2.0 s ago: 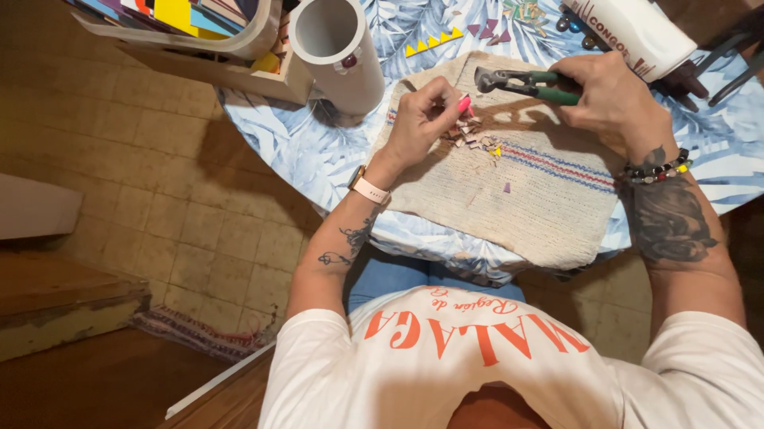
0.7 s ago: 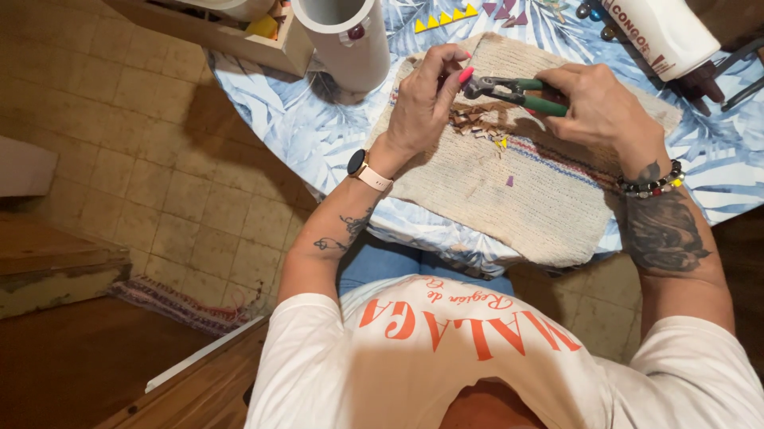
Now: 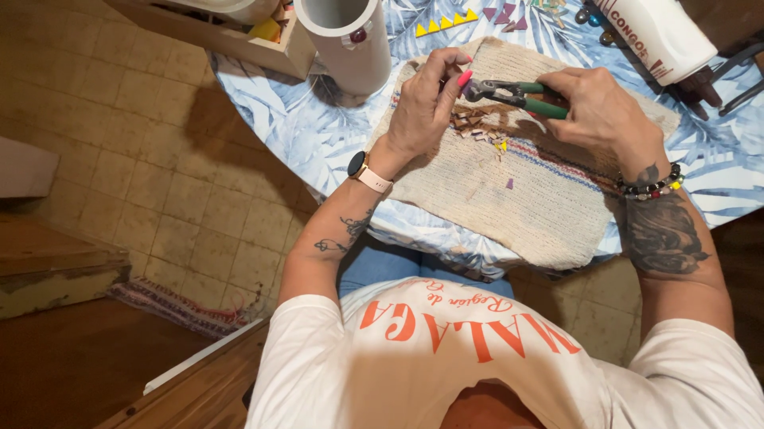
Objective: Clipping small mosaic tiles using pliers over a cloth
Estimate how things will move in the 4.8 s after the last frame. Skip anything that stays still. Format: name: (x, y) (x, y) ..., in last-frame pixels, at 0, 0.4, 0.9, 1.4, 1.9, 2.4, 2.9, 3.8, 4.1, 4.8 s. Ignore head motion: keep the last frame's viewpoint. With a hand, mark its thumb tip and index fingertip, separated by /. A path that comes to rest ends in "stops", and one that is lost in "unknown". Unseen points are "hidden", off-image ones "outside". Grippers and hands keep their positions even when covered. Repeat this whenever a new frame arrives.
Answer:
left hand: (463, 76)/(467, 61) (464, 76)/(468, 64) (466, 79)/(460, 95) stops
right hand: (552, 115)/(543, 92) (552, 112)/(546, 97) (552, 109)/(548, 100) (554, 114)/(545, 84) (556, 114)/(551, 101) (546, 110)/(554, 104) (548, 111)/(551, 101) (550, 109)/(544, 85) stops

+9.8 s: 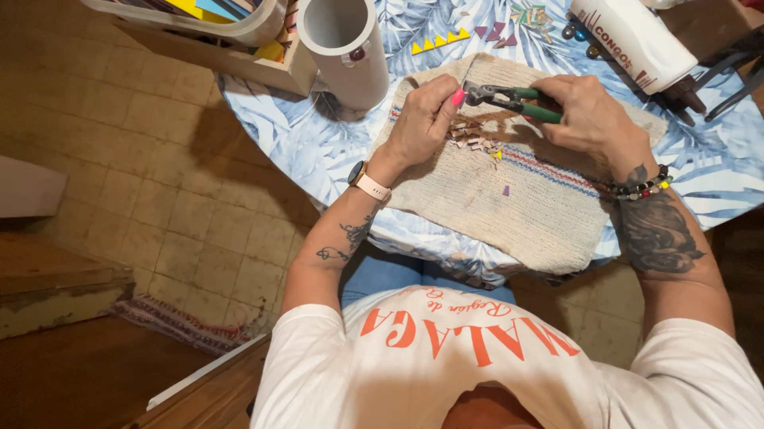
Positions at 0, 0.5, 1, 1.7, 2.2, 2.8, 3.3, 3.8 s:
green-handled tile nipper pliers: (514, 99) (516, 100) (514, 101) (524, 85) (533, 70) (633, 91) (694, 117) (612, 44)
small purple mosaic tile: (463, 97) (466, 97) (464, 99) (460, 94) (453, 81) hidden hidden hidden
left hand: (460, 94)/(447, 112) (461, 95)/(447, 114) (459, 95)/(446, 114) (455, 89)/(448, 111) (447, 82)/(454, 97) (520, 22)/(494, 33) (498, 108)/(491, 94) (406, 167)/(413, 156)
right hand: (543, 122)/(534, 95) (545, 121)/(536, 100) (538, 120)/(532, 99) (540, 106)/(539, 99) (553, 101)/(550, 86) (625, 124)/(637, 110) (672, 146)/(699, 124) (590, 49)/(624, 44)

